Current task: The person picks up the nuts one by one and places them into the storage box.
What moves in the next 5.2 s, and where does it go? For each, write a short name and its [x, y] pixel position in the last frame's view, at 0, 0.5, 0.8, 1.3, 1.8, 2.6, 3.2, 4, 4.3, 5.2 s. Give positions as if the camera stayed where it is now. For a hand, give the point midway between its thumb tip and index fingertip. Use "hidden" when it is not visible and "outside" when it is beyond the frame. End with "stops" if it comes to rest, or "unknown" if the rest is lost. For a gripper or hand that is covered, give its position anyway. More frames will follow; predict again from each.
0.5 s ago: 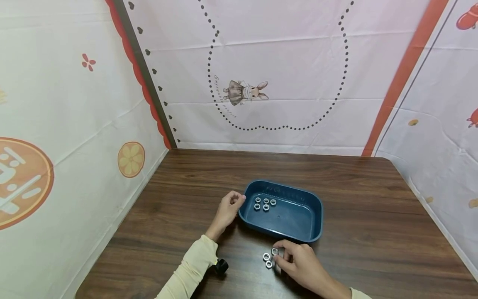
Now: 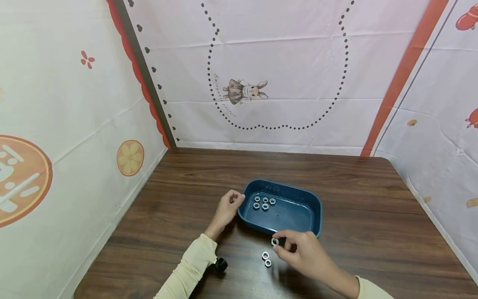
silver hex nut: [275, 242] [273, 214] [268, 203] [259, 196] [254, 208] [252, 213] stops
silver hex nut: [268, 263] [268, 263] [268, 263] [268, 263] [268, 263] [268, 263] [268, 263] [268, 263] [268, 261] [278, 257]
right hand: [269, 244] [268, 216] [264, 206] [254, 199] [249, 210] [248, 210] [261, 219] [264, 265] [264, 266] [274, 263]

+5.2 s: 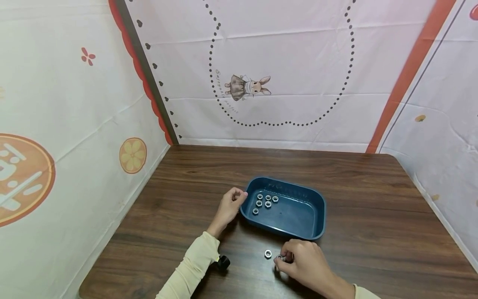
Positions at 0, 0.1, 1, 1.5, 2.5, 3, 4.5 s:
silver hex nut: [281, 257] [281, 256] [277, 212] [269, 209] [264, 211] stops
right hand: [277, 263] [276, 261] [273, 216] [266, 211] [259, 214] [259, 210] [266, 256]

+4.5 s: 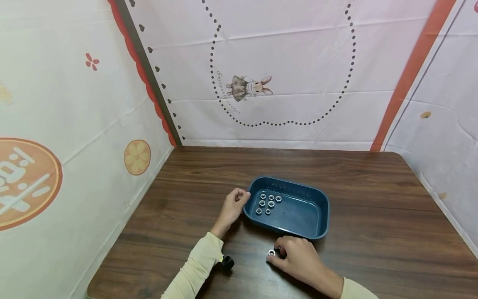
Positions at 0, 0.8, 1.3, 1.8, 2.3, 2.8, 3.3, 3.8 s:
silver hex nut: [272, 253] [275, 254] [281, 242] [287, 215] [282, 201] [278, 202] [276, 209] [275, 210]
right hand: [269, 257] [272, 258] [278, 247] [283, 219] [278, 204] [274, 206] [272, 213] [270, 212]

